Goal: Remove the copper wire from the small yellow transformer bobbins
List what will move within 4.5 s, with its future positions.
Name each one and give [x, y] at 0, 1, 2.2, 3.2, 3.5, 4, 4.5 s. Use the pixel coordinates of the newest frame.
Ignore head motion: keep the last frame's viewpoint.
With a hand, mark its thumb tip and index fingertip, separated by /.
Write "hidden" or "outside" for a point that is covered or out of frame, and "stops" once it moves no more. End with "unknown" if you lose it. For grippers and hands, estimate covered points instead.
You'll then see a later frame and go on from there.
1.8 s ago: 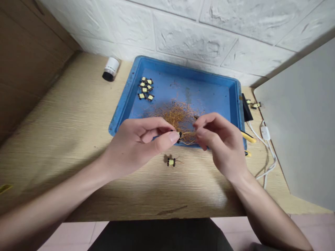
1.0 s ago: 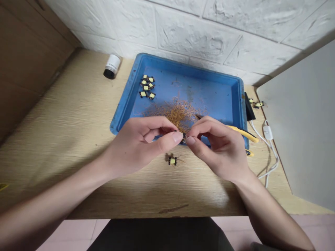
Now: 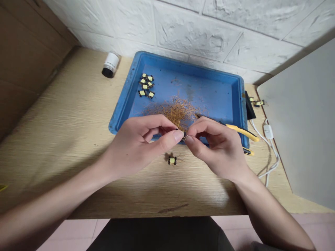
small yellow and black transformer bobbin with copper wire: [182, 136] [182, 136] [183, 139] [185, 135] [185, 135] [184, 143] [183, 144]
left hand: [178, 132]/[176, 140] [176, 135]/[174, 141] [176, 135]/[176, 143] [170, 131]/[179, 119] [168, 144]/[177, 149] [173, 143]/[182, 155] unknown
right hand: [183, 140]/[187, 146] [183, 139]/[188, 145] [182, 145]/[187, 148] [185, 140]/[192, 141] [184, 145]/[192, 140] [181, 154]/[189, 149] [180, 148]/[186, 150]

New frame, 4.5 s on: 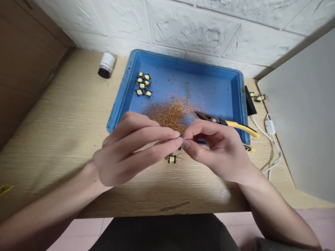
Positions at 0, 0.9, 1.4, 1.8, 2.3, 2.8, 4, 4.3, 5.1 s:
small yellow and black transformer bobbin with copper wire: [181, 143] [180, 138] [174, 141] [176, 140] [176, 142] [175, 141] [182, 130] stops
right hand: [178, 146]/[183, 149] [186, 140]/[180, 146] [183, 142]/[181, 149] [185, 149]/[186, 158] [185, 150]/[187, 158] [182, 151]/[186, 158] [188, 139]/[195, 146] [186, 140]/[197, 152] [187, 141]/[198, 151]

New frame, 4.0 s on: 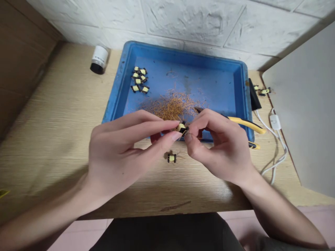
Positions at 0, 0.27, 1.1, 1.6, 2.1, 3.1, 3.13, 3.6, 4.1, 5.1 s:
small yellow and black transformer bobbin with copper wire: [181, 128] [182, 130] [182, 130] [183, 131] [184, 131] [185, 135] [185, 135] [184, 136] [183, 133] [180, 144]
left hand: [177, 129]/[181, 126] [177, 133]/[186, 130] [176, 133]/[189, 131] [175, 132]/[188, 137] [175, 133]/[186, 140] [176, 139]/[185, 132] [176, 138]/[185, 132] [170, 144]/[188, 142] [168, 143]/[185, 141] [176, 143]/[180, 128]
right hand: [188, 137]/[195, 146] [187, 139]/[198, 151] [187, 140]/[199, 151] [186, 142]/[200, 152] [187, 143]/[198, 152] [182, 142]/[191, 145] [182, 142]/[191, 145] [181, 145]/[189, 147] [181, 139]/[187, 145] [186, 151]/[187, 157]

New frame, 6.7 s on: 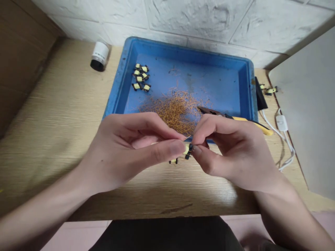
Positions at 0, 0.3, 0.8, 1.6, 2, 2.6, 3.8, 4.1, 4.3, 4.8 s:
small yellow and black transformer bobbin with copper wire: [187, 149] [186, 147] [181, 138] [182, 139] [183, 139] [176, 141] [169, 120] [172, 121] [175, 123] [177, 127]
left hand: [186, 144]/[184, 145] [186, 143]/[184, 142] [181, 133]/[179, 133] [185, 135]/[187, 129] [185, 137]/[187, 130] [180, 136]/[181, 133] [170, 115]/[167, 111] [173, 116]/[167, 115] [175, 119]/[167, 117] [179, 122]/[169, 118]
right hand: [191, 153]/[199, 155] [193, 152]/[201, 158] [186, 144]/[190, 148] [189, 141]/[192, 150] [188, 141]/[197, 151] [186, 147]/[189, 152] [202, 127]/[194, 134] [191, 131]/[187, 134] [184, 135]/[188, 129] [184, 136]/[182, 136]

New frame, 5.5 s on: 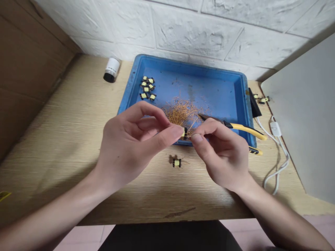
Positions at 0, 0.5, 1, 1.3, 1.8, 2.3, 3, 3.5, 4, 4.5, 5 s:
small yellow and black transformer bobbin with copper wire: [183, 133] [182, 133] [183, 135] [184, 135] [186, 136] [187, 137] [186, 134] [187, 135] [184, 135] [185, 137] [185, 140]
left hand: [181, 128]/[166, 128] [181, 128]/[164, 132] [181, 130]/[167, 133] [183, 131]/[169, 134] [184, 135]/[174, 135] [183, 133]/[175, 136] [186, 133]/[179, 132] [190, 139]/[181, 134] [190, 137]/[179, 134] [196, 147]/[182, 138] [191, 150]/[185, 140]
right hand: [191, 136]/[196, 149] [189, 141]/[190, 145] [186, 141]/[189, 145] [187, 142]/[192, 147] [186, 143]/[192, 146] [188, 144]/[195, 149] [193, 141]/[199, 149] [194, 140]/[201, 146] [192, 142]/[199, 148] [192, 144]/[194, 150] [190, 144]/[193, 153]

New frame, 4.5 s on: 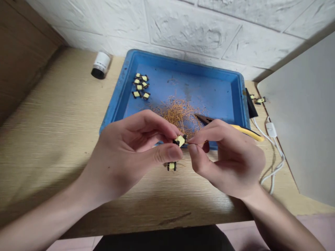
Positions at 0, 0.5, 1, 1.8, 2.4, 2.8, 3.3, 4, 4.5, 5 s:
left hand: [192, 152]/[177, 142] [186, 154]/[180, 144] [184, 157]/[183, 146] [182, 152]/[180, 145] [181, 148]/[181, 141] [175, 143]/[179, 138] [177, 144]/[178, 137] [177, 138]/[180, 141] [178, 139]/[178, 141] [175, 132]/[179, 136]
right hand: [188, 147]/[190, 155] [186, 148]/[189, 158] [187, 149]/[195, 159] [189, 145]/[191, 156] [189, 147]/[196, 155] [189, 144]/[191, 154] [189, 144]/[191, 153] [185, 153]/[188, 156] [185, 151]/[189, 158] [184, 149]/[190, 153]

